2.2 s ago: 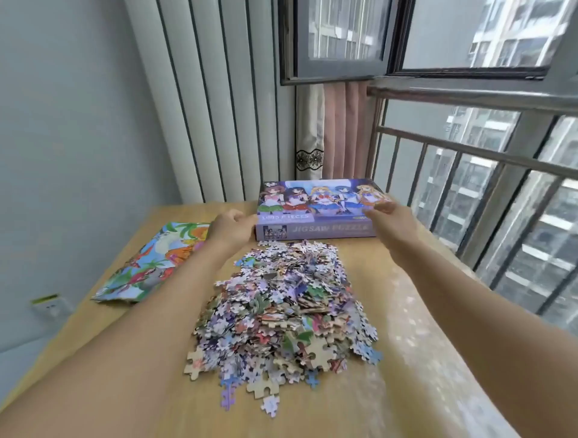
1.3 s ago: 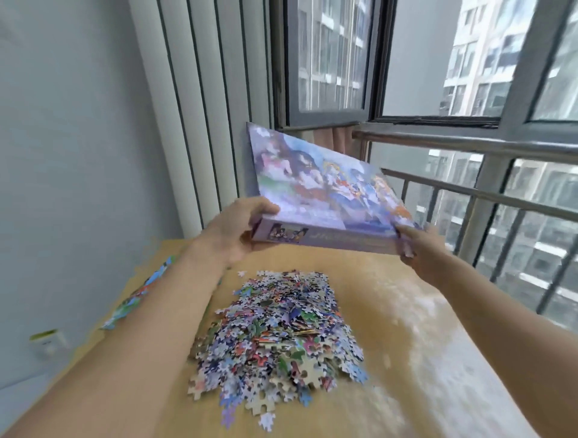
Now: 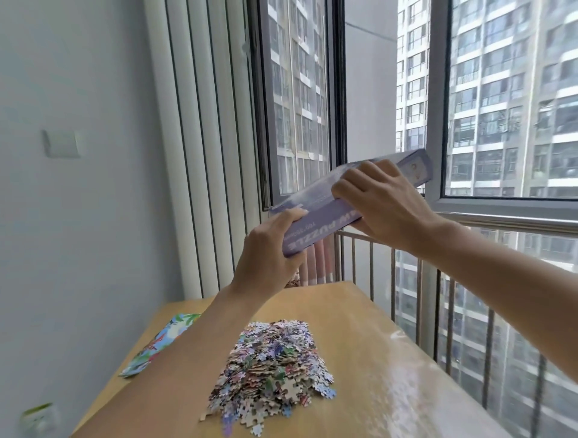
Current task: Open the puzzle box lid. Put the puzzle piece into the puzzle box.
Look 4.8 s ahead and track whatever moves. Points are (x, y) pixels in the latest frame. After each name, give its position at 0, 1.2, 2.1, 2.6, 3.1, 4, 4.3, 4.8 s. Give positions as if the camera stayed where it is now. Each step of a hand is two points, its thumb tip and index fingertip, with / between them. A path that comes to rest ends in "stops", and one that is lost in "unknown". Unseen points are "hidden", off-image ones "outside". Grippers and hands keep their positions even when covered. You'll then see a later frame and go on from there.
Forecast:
purple jigsaw puzzle box: (343, 199) (393, 320) (372, 340) stops
handful of puzzle pieces: hidden hidden hidden hidden (278, 381) (326, 370) (374, 402) (385, 398)
left hand: (306, 249)/(305, 211) (320, 334)/(331, 328) (341, 397)/(346, 376) (256, 365)/(251, 350) (256, 397)/(249, 368) (284, 388)/(279, 368) (349, 395)/(342, 360) (355, 382)/(349, 370)
right hand: (343, 218)/(339, 193) (453, 322)/(454, 323) (446, 372)/(435, 334) (287, 386)/(283, 338) (286, 396)/(277, 356) (317, 366)/(323, 363) (370, 396)/(370, 396) (381, 395)/(383, 394)

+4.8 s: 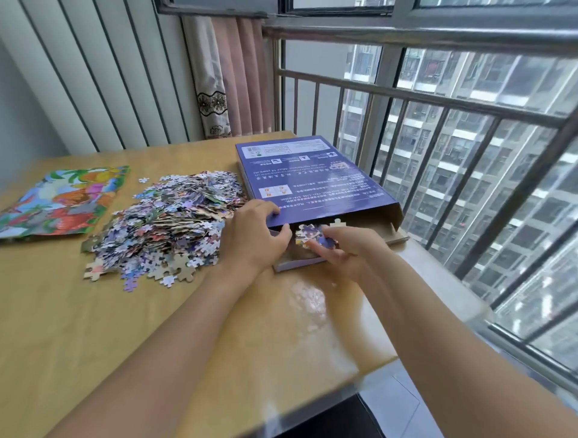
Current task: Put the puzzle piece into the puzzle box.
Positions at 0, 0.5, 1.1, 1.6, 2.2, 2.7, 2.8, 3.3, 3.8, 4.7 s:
purple jigsaw puzzle box: (309, 184) (304, 178) (308, 130) (316, 184) (317, 186) (317, 186) (317, 186) (317, 186) (317, 186) (321, 170)
handful of puzzle pieces: (318, 236) (298, 231) hidden hidden hidden hidden hidden hidden hidden hidden
handful of puzzle pieces: hidden hidden hidden hidden hidden (172, 229) (173, 226) (194, 189) (261, 202) (331, 173)
left hand: (286, 224)/(280, 213) (268, 224)/(266, 207) (247, 106)/(244, 91) (270, 248)/(265, 229) (131, 236)/(132, 227) (130, 234)/(134, 227) (129, 232)/(133, 226) (125, 230)/(133, 221) (232, 229)/(227, 204) (268, 169)/(279, 162)
right hand: (314, 233)/(316, 233) (321, 221)/(319, 203) (341, 115)/(336, 120) (272, 260)/(270, 248) (184, 271)/(162, 214) (194, 227)/(168, 207) (194, 226)/(170, 206) (193, 213)/(192, 191) (263, 220)/(258, 203) (336, 200)/(325, 165)

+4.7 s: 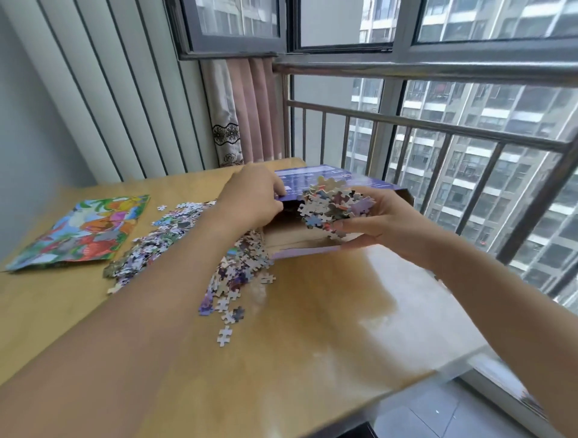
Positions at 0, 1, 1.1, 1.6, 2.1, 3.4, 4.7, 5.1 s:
purple jigsaw puzzle box: (327, 199) (327, 193) (327, 190) (323, 194) (322, 153) (307, 221) stops
handful of puzzle pieces: (332, 206) (312, 193) (310, 194) (305, 203) hidden hidden hidden hidden
handful of puzzle pieces: hidden hidden hidden hidden hidden hidden (211, 232) (221, 239)
left hand: (276, 201)/(285, 195) (274, 181)/(281, 176) (274, 179)/(281, 174) (278, 186)/(287, 179) (274, 129)/(281, 111) (164, 266)/(150, 246) (185, 272)/(171, 247) (181, 263)/(175, 246)
right hand: (337, 231)/(327, 199) (342, 196)/(311, 182) (339, 196)/(313, 173) (336, 200)/(329, 210) (366, 140)/(359, 145) (212, 296)/(222, 218) (204, 254)/(214, 247) (214, 256)/(219, 248)

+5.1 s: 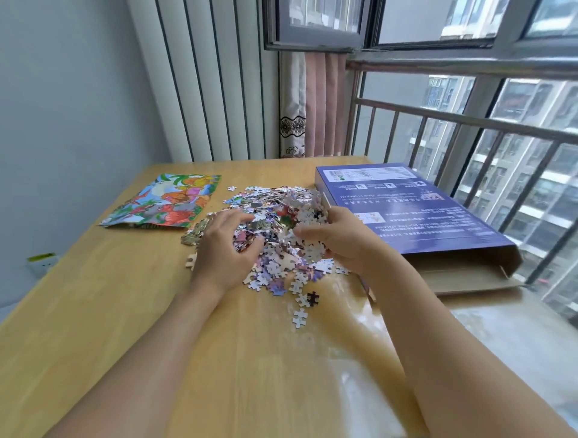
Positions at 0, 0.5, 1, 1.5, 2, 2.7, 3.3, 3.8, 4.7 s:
purple jigsaw puzzle box: (400, 212) (400, 212) (414, 193) (393, 191) (405, 191) (412, 185) (408, 186) (415, 189) (398, 206)
handful of puzzle pieces: (304, 218) (419, 220) (443, 204) (419, 187) (406, 199) hidden hidden hidden hidden
left hand: (261, 236)/(254, 220) (397, 262)/(372, 228) (379, 195)/(374, 187) (371, 182)/(367, 172) (377, 173)/(369, 166) (370, 162)/(369, 158) (362, 159)/(374, 154) (372, 172)/(382, 166) (386, 239)/(387, 218)
right hand: (295, 234)/(301, 227) (408, 232)/(404, 221) (434, 216)/(426, 207) (423, 195)/(402, 167) (421, 200)/(397, 178) (475, 214)/(478, 203) (443, 216)/(411, 204) (463, 208)/(460, 210) (471, 258)/(459, 264)

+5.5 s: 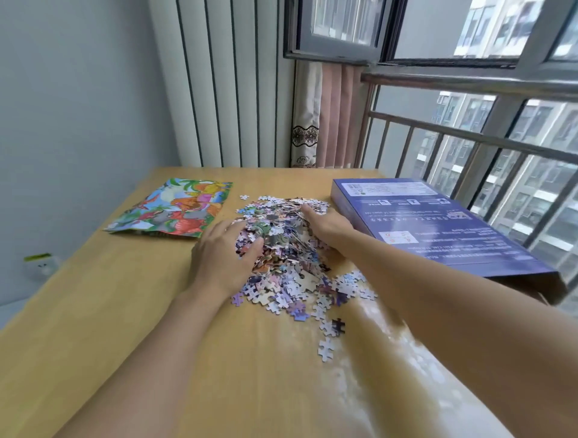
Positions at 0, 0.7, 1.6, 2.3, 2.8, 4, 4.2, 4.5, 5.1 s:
purple jigsaw puzzle box: (424, 230) (424, 230) (424, 230) (424, 230) (424, 230) (430, 217) (432, 214) (443, 214) (453, 212)
handful of puzzle pieces: hidden hidden (309, 235) (321, 234) (334, 234) (487, 216) (469, 213) (459, 219) (481, 217)
left hand: (258, 238)/(244, 222) (254, 232)/(246, 221) (267, 239)/(263, 227) (265, 234)/(263, 228) (281, 240)/(277, 231) (427, 211)/(420, 212) (429, 196)/(426, 198) (435, 189)/(429, 190) (434, 185)/(431, 185)
right hand: (301, 204)/(325, 221) (276, 193)/(294, 205) (303, 234)/(310, 222) (322, 235)/(338, 236) (326, 233)/(328, 235) (483, 222)/(476, 207) (474, 215)/(464, 205) (471, 221)/(461, 213) (534, 267)/(506, 235)

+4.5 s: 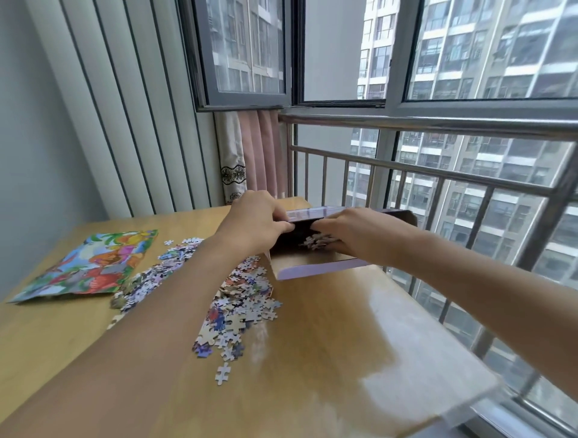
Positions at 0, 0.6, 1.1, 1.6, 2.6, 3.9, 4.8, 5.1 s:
purple jigsaw puzzle box: (327, 235) (331, 233) (332, 225) (325, 239) (321, 260) stops
handful of puzzle pieces: hidden hidden hidden hidden hidden (209, 284) (212, 270) (220, 262)
left hand: (293, 222)/(291, 222) (292, 219)/(291, 218) (289, 219)/(293, 209) (303, 262)/(303, 235) (177, 291)/(175, 283) (183, 295)/(175, 279) (177, 287)/(174, 279) (181, 289)/(179, 279)
right hand: (325, 242)/(319, 236) (350, 273)/(338, 251) (358, 245)/(351, 244) (375, 271)/(378, 276) (221, 281)/(237, 291) (200, 298)/(208, 269) (203, 281)/(211, 282) (210, 272)/(213, 270)

